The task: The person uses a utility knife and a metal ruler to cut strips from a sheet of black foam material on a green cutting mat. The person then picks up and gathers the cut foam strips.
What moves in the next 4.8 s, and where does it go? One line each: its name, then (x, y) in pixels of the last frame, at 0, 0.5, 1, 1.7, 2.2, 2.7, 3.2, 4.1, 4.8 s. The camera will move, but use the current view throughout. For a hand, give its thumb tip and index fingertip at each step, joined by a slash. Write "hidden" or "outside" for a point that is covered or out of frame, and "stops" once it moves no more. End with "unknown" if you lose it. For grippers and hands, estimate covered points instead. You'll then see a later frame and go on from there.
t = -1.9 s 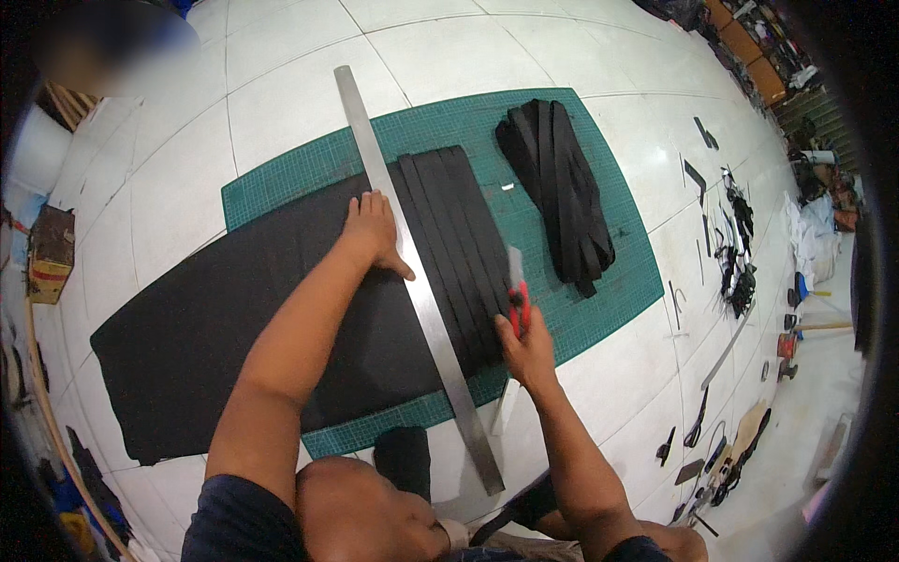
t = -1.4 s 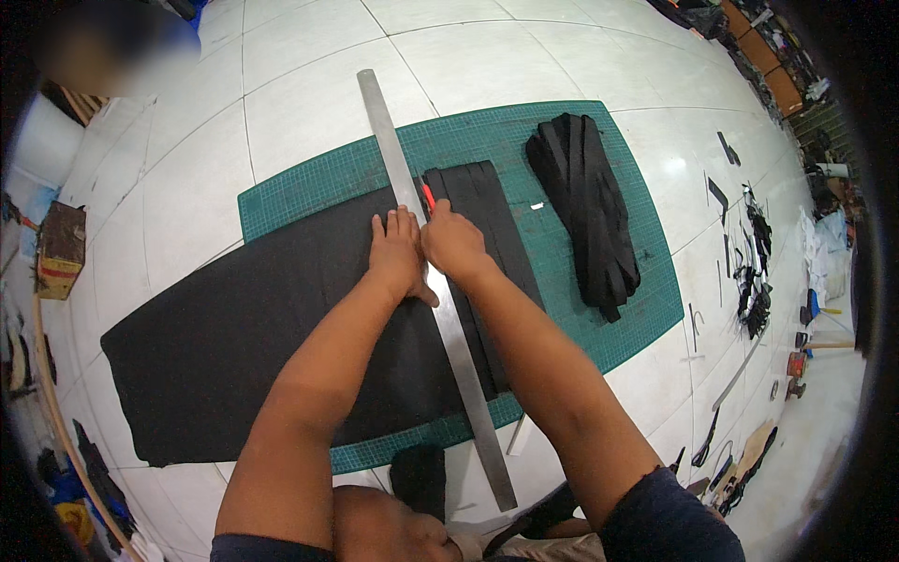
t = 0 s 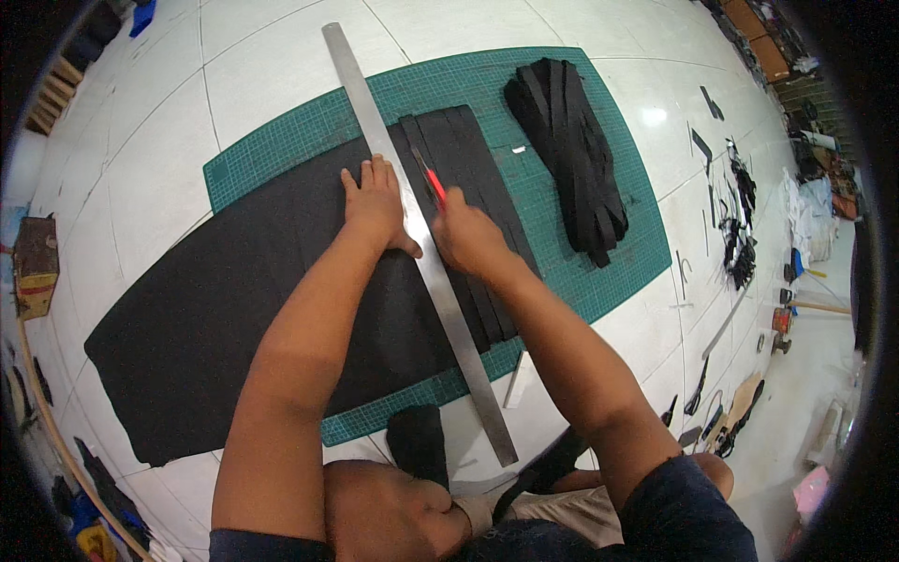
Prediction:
red utility knife: (435, 185) (389, 138) (495, 384) (469, 377) (475, 379) (548, 346) (430, 135) (410, 132) (520, 305)
long metal ruler: (427, 256) (423, 257) (424, 265) (418, 259) (400, 256) (406, 258) (405, 251) (406, 251) (412, 273)
small white rectangular spacer: (517, 381) (517, 381) (517, 381) (517, 381) (517, 381) (525, 360) (397, 181) (384, 165) (483, 344)
left hand: (412, 257)/(382, 163) (409, 260)/(389, 168) (404, 256)/(379, 161) (395, 248)/(369, 161) (379, 242)/(360, 165) (382, 243)/(357, 160) (388, 247)/(360, 162) (389, 249)/(362, 165) (379, 240)/(359, 151)
right hand: (440, 221)/(455, 211) (383, 167)/(405, 157) (502, 407)/(510, 397) (465, 399)/(481, 379) (470, 397)/(487, 383) (515, 355)/(537, 352) (401, 172)/(428, 161) (387, 165)/(414, 155) (483, 333)/(499, 317)

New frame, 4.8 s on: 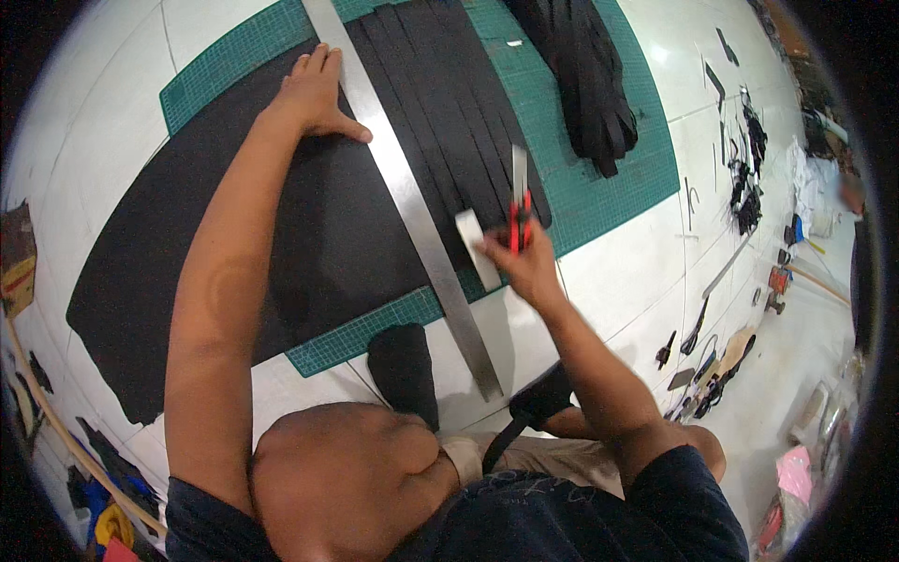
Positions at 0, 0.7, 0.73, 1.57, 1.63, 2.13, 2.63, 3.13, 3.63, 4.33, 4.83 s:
red utility knife: (520, 212) (504, 273) (503, 272) (483, 157) (451, 118) (353, 38) (443, 230) (432, 115) (353, 38) (493, 311) (739, 156)
long metal ruler: (396, 176) (401, 183) (399, 182) (394, 168) (395, 164) (389, 160) (396, 168) (392, 158) (388, 156) (397, 168) (383, 149)
small white rectangular spacer: (478, 250) (474, 298) (473, 297) (514, 304) stops
right hand: (477, 242)/(495, 225) (474, 289)/(492, 283) (473, 289)/(492, 283) (472, 183)/(488, 181) (444, 149)/(459, 145) (354, 64)/(374, 56) (456, 268)/(464, 251) (439, 153)/(454, 147) (350, 61)/(374, 53) (510, 336)/(520, 326) (725, 189)/(734, 181)

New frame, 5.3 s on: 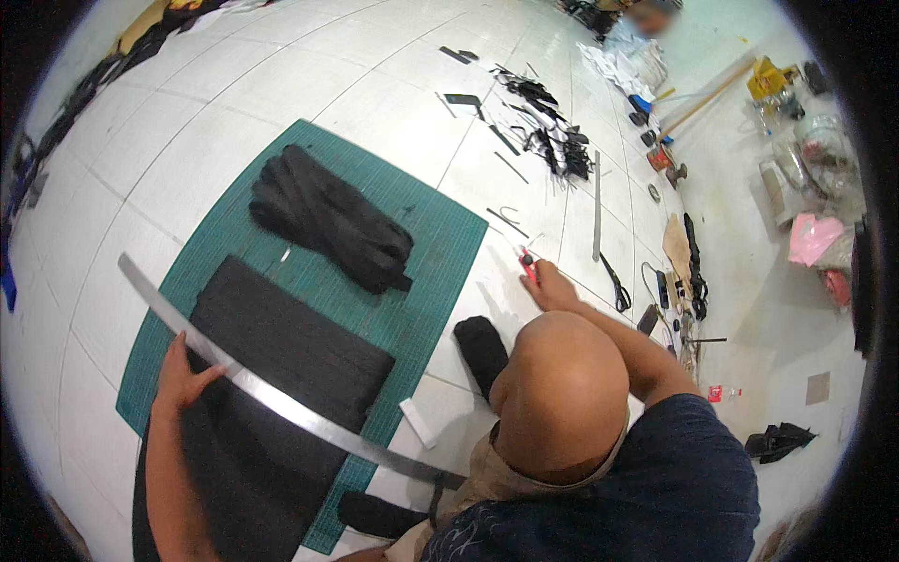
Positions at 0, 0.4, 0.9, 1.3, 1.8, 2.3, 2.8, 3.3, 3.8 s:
red utility knife: (528, 264) (521, 260) (524, 275) (537, 299) stops
long metal ruler: (256, 386) (250, 357) stops
loose bundle of black foam strips: (329, 219) (329, 219) (326, 221) (330, 204) stops
flat bunch of black foam strips: (299, 327) (299, 327) (299, 327) (299, 327) (299, 327) (286, 355) (287, 349) (326, 260) (335, 220)
left hand: (220, 373)/(178, 335) (278, 285)/(244, 273) (337, 238)/(293, 272) (357, 218)/(315, 244) (309, 245)/(308, 259) (226, 287)/(208, 274) (233, 269)/(218, 271) (346, 127)/(322, 141) (282, 144)/(265, 154)
right hand: (518, 278)/(532, 272) (513, 271)/(520, 260) (519, 283)/(528, 268) (409, 221)/(408, 202) (408, 218)/(404, 212) (417, 225)/(413, 214) (413, 227)/(412, 215) (363, 226)/(319, 250) (404, 240)/(392, 240)

